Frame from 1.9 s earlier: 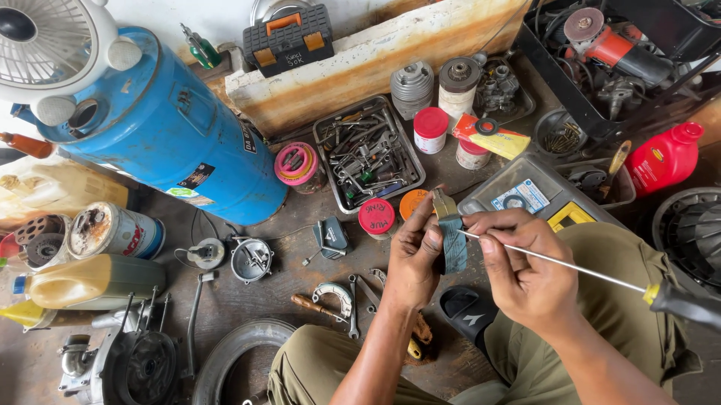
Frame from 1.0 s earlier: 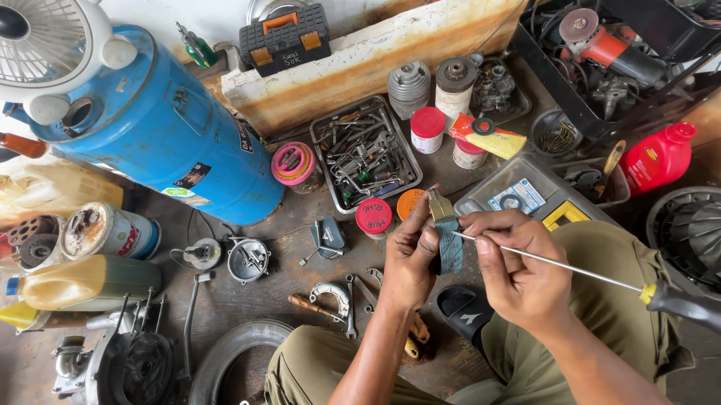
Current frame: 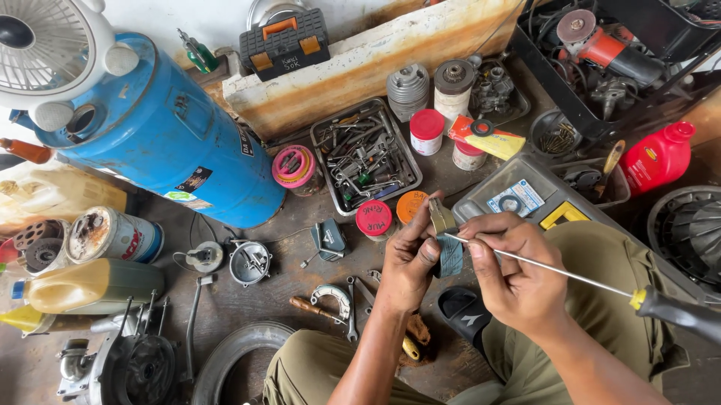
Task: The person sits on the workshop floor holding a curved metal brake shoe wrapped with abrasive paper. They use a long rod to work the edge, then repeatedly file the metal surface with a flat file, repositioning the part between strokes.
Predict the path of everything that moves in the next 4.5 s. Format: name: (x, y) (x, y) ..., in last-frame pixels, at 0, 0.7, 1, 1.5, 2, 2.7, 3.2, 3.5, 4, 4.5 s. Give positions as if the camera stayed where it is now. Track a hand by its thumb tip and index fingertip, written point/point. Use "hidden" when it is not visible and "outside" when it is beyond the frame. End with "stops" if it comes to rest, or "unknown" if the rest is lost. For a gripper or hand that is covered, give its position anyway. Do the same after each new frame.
curved brake shoe with blue-green lining: (446, 240) (439, 237) (439, 237) (439, 236) (362, 222) (252, 278) (260, 307) (258, 306) (261, 281) (255, 280)
long screwdriver with black and yellow handle: (597, 285) (576, 276) (573, 270) (572, 266) (505, 227) (324, 302) (320, 380) stops
flat file with yellow handle: (408, 343) (408, 343) (408, 343) (408, 343) (408, 343) (408, 343) (309, 333) (317, 326) (211, 332) (193, 366)
left hand: (439, 245)/(435, 200) (423, 229)/(421, 196) (423, 226)/(422, 195) (425, 223)/(423, 197) (338, 216)/(342, 198) (250, 274)/(229, 264) (226, 299)/(255, 285) (214, 302)/(253, 277) (245, 288)/(241, 264) (253, 293)/(242, 276)
right hand: (472, 247)/(492, 248) (457, 250)/(466, 256) (453, 253)/(465, 260) (452, 248)/(464, 255) (436, 229)/(451, 225) (408, 317)/(411, 311) (377, 332)/(382, 299) (379, 314)/(392, 295) (314, 251)/(317, 250) (304, 277)/(293, 287)

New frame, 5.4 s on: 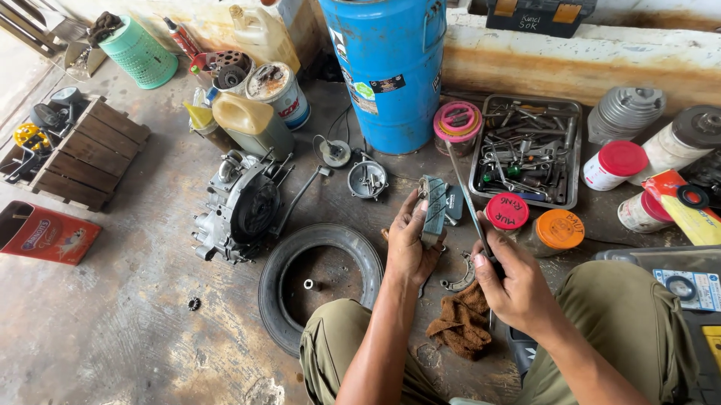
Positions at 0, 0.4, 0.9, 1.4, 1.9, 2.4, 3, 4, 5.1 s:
curved brake shoe with blue-green lining: (434, 206) (431, 206) (426, 198) (428, 202) (419, 202) (429, 203) (419, 198) stops
flat file with yellow handle: (477, 219) (462, 221) (454, 234) (449, 231) (454, 236) (444, 228) (448, 231) (429, 211) (435, 214)
left hand: (421, 204)/(420, 189) (420, 204)/(416, 188) (419, 206)/(421, 190) (420, 203)/(424, 198) (417, 202)/(423, 196) (428, 206)/(427, 207) (416, 200)/(410, 188) (414, 206)/(398, 184) (421, 214)/(406, 176)
right hand: (475, 260)/(468, 228) (471, 263)/(470, 221) (475, 273)/(460, 237) (477, 265)/(456, 234) (480, 268)/(461, 242) (473, 259)/(450, 233) (483, 260)/(456, 242) (458, 242)/(433, 225) (457, 248)/(441, 221)

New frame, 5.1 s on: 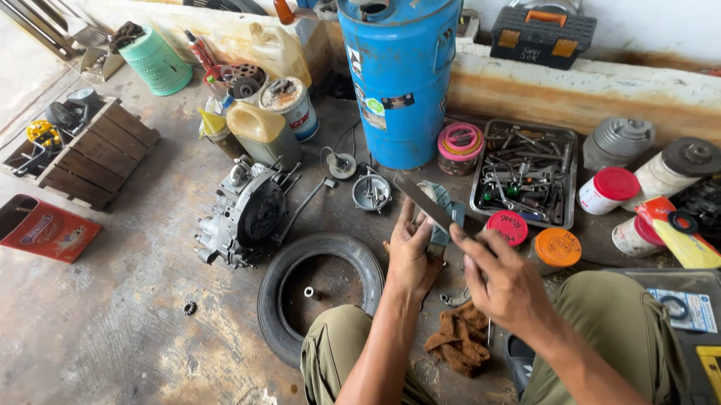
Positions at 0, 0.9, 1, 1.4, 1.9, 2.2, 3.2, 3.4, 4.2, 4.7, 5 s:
curved brake shoe with blue-green lining: (437, 205) (437, 204) (439, 204) (436, 203) (440, 206) (447, 204) (444, 205) (447, 215) (436, 210) (439, 212) (448, 227)
flat file with yellow handle: (448, 223) (454, 241) (454, 242) (452, 239) (450, 223) (461, 243) (457, 244) (459, 212) (448, 250) (452, 248) (458, 219)
right hand: (468, 257)/(454, 230) (473, 276)/(459, 245) (474, 275)/(461, 248) (475, 271)/(459, 245) (475, 256)/(456, 237) (482, 277)/(465, 261) (479, 277)/(463, 248) (481, 248)/(466, 220) (471, 282)/(454, 255) (471, 280)/(458, 253) (477, 256)/(464, 226)

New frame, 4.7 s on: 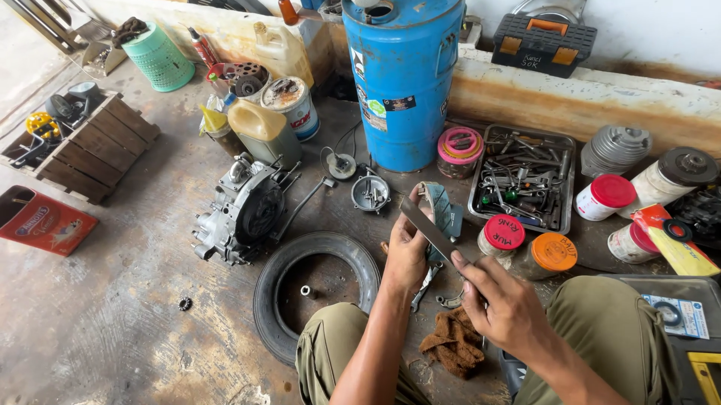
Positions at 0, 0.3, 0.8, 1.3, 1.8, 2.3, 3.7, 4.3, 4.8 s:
curved brake shoe with blue-green lining: (437, 214) (445, 229) (444, 227) (449, 229) (444, 230) (446, 231) (451, 220) stops
flat file with yellow handle: (448, 250) (455, 221) (456, 221) (459, 219) (454, 223) (459, 223) (464, 238) (452, 238) (458, 244)
left hand: (431, 219)/(421, 189) (438, 224)/(427, 193) (436, 221)/(422, 185) (441, 223)/(430, 189) (438, 225)/(427, 189) (438, 225)/(427, 190) (450, 234)/(438, 188) (439, 230)/(426, 187) (443, 230)/(432, 189)
right hand: (467, 282)/(455, 254) (473, 258)/(462, 228) (472, 257)/(454, 235) (480, 257)/(467, 228) (477, 260)/(460, 230) (480, 259)/(466, 231) (483, 272)/(471, 245) (478, 270)/(460, 243) (480, 276)/(467, 250)

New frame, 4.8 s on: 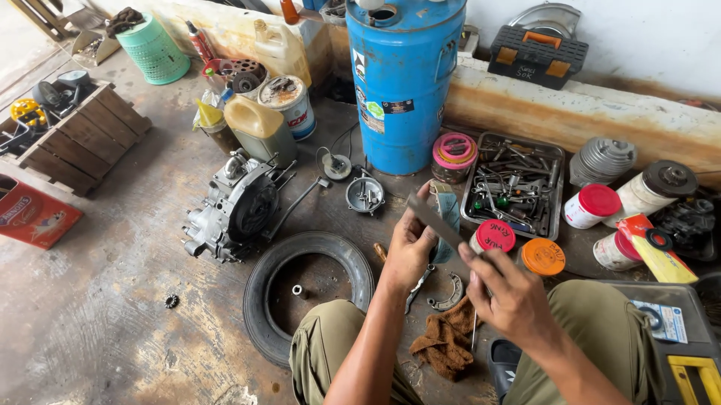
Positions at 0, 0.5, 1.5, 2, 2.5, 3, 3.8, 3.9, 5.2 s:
flat file with yellow handle: (456, 241) (454, 242) (460, 247) (452, 252) (459, 245) (456, 240) (492, 205) (503, 207) (466, 217)
left hand: (442, 227)/(431, 187) (437, 224)/(426, 184) (440, 224)/(427, 183) (433, 219)/(422, 184) (438, 222)/(425, 183) (434, 217)/(416, 177) (438, 226)/(429, 186) stops
right hand: (476, 273)/(465, 247) (475, 273)/(462, 245) (476, 279)/(468, 250) (471, 285)/(461, 257) (475, 277)/(465, 248) (471, 277)/(465, 246) (500, 236)/(495, 199) (502, 254)/(508, 214) (473, 262)/(473, 221)

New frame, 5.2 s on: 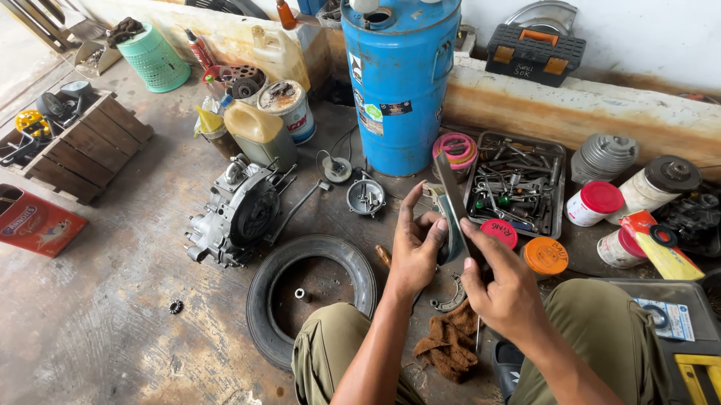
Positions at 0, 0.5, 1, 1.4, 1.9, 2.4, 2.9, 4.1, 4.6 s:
flat file with yellow handle: (461, 219) (455, 226) (450, 241) (448, 227) (447, 231) (450, 240) (453, 239) (464, 216) (457, 225)
left hand: (445, 226)/(422, 186) (439, 222)/(424, 189) (429, 220)/(420, 194) (435, 221)/(424, 195) (437, 226)/(418, 192) (433, 221)/(417, 195) (436, 221)/(423, 193) (450, 228)/(427, 195) (442, 221)/(416, 193)
right hand: (469, 264)/(467, 223) (467, 268)/(460, 229) (464, 277)/(453, 240) (463, 267)/(451, 230) (461, 269)/(442, 230) (459, 280)/(447, 243) (467, 284)/(460, 245) (478, 254)/(463, 218) (470, 261)/(455, 226)

